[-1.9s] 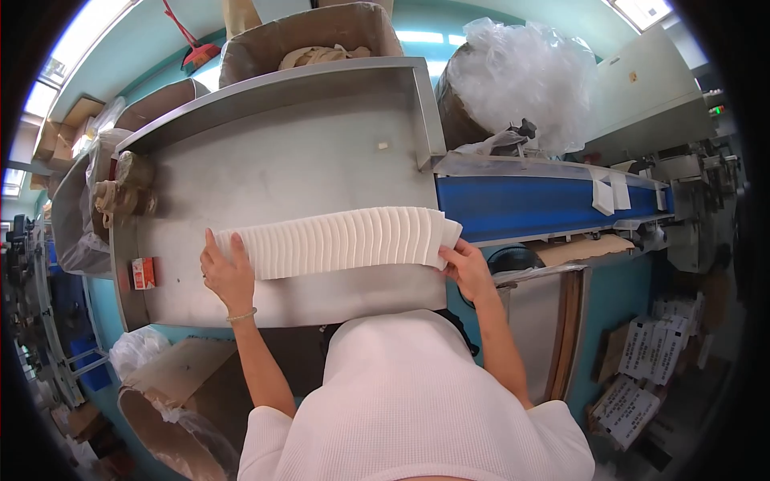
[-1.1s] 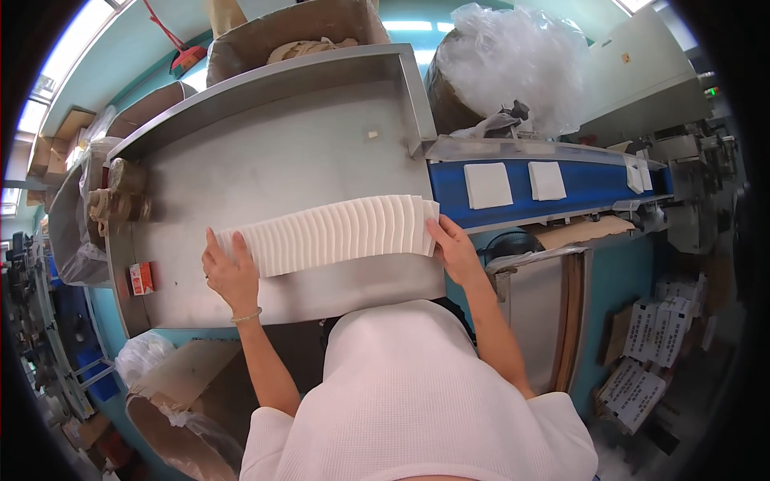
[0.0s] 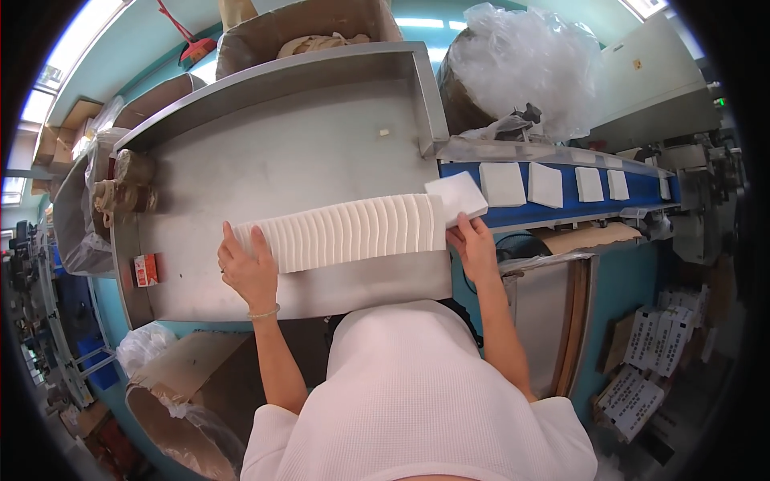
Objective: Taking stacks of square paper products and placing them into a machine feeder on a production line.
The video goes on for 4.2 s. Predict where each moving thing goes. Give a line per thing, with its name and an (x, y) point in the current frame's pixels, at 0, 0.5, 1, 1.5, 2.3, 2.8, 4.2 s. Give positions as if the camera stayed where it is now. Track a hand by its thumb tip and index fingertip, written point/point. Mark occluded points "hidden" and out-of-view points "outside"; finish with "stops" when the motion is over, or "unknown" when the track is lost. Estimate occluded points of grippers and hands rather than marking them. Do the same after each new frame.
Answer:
row of folded white napkins: (342, 232) (344, 233) (349, 232) (351, 234) (348, 235) (355, 232) (367, 228)
square white napkin stack: (457, 197) (522, 183) (522, 183) (522, 183) (522, 183) hidden hidden
square white napkin stack: hidden (463, 187) (626, 183) (626, 183) (626, 183) (626, 183) hidden
square white napkin stack: hidden hidden (444, 222) (572, 182) (572, 182) (572, 182) hidden
square white napkin stack: hidden hidden hidden (445, 221) (523, 184) (523, 184) hidden
square white napkin stack: hidden hidden hidden hidden (442, 233) (492, 185) (492, 185)
square white napkin stack: hidden hidden hidden hidden hidden (439, 233) (587, 182)
left hand: (255, 231)/(225, 223) (261, 231)/(231, 222) (271, 230)/(238, 220) (280, 231)/(246, 219) (289, 231)/(252, 219) (299, 235)/(256, 219) (328, 238)/(276, 214)
right hand: (463, 212)/(452, 210) (457, 209)/(447, 210) (447, 206)/(440, 206) (434, 213)/(433, 209) (439, 237)/(431, 230) (434, 238)/(423, 242) (441, 209)/(436, 211)

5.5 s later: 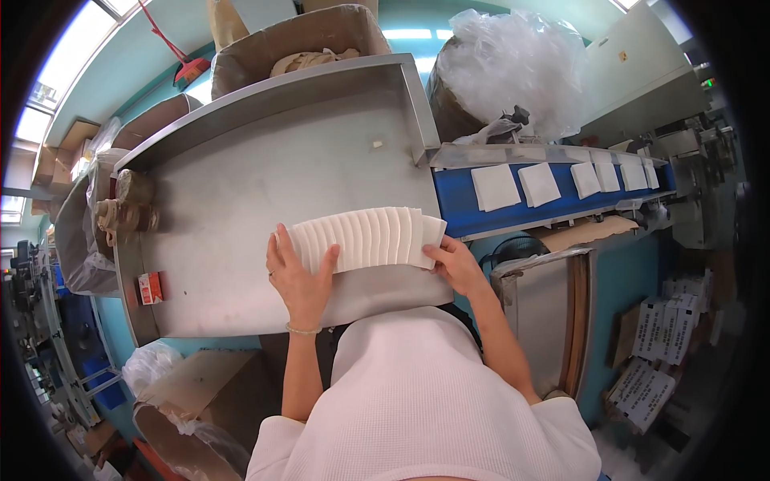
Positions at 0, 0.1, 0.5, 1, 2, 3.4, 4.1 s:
row of folded white napkins: (357, 238) (362, 238) (360, 239) (365, 238) (373, 239) (369, 236) (379, 233)
square white napkin stack: (432, 238) (443, 206) (502, 185) (502, 185) (502, 185) hidden hidden
square white napkin stack: hidden hidden (422, 238) (499, 184) (499, 184) (499, 184) hidden
square white napkin stack: hidden hidden hidden (444, 233) (620, 177) stops
square white napkin stack: hidden hidden hidden hidden (418, 233) (532, 182) (532, 182)
square white napkin stack: hidden hidden hidden hidden hidden (420, 237) (558, 176)
right hand: (428, 240)/(421, 236) (449, 222)/(442, 218) (426, 240)/(414, 238) (421, 232)/(410, 233) (412, 234)/(409, 230) (414, 245)/(403, 249) (415, 228)/(413, 230)

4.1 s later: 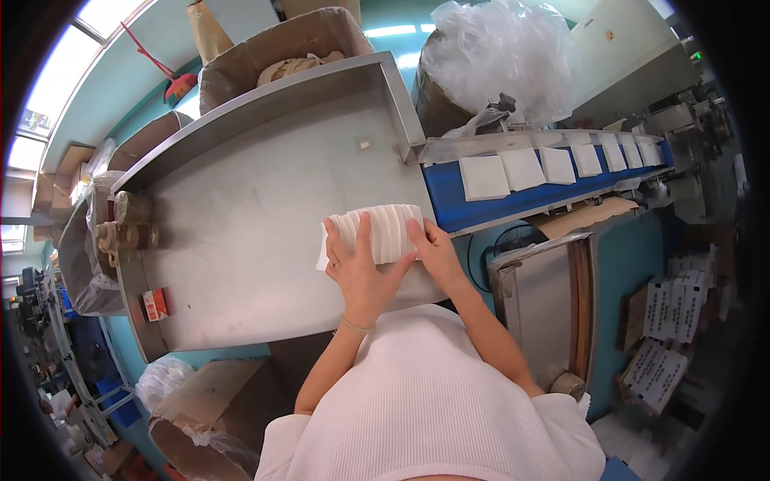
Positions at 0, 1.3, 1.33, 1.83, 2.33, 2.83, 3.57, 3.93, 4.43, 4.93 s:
row of folded white napkins: (373, 234) (367, 233) (367, 234) (373, 227) (368, 225) (384, 227) (378, 230) (382, 232) (380, 232) (391, 231)
square white napkin stack: (416, 228) (600, 152) (600, 152) (600, 152) (600, 152) (600, 152) (600, 152) (600, 152) (600, 152) hidden
square white napkin stack: hidden (414, 229) (415, 230) (581, 152) stops
square white napkin stack: hidden hidden hidden (419, 221) (437, 200) (594, 159) stops
square white napkin stack: hidden hidden hidden hidden hidden (419, 216) (569, 160) stops
square white napkin stack: hidden hidden hidden hidden hidden hidden (409, 222) (412, 226) (536, 166) (536, 166)
left hand: (406, 256)/(366, 215) (396, 250)/(363, 212) (394, 250)/(360, 213) (361, 232)/(336, 222) (393, 246)/(344, 209) (410, 254)/(365, 211) (404, 249)/(363, 212) (406, 253)/(365, 213) (393, 248)/(365, 214) (404, 248)/(367, 213)
right hand: (409, 227)/(407, 229) (414, 237)/(408, 239) (416, 240)/(409, 242) (417, 222)/(406, 228) (441, 216)/(431, 217) (410, 222)/(402, 229) (409, 230)/(399, 235) (405, 230)/(402, 236) (446, 208)/(434, 216) (447, 214)/(438, 213)

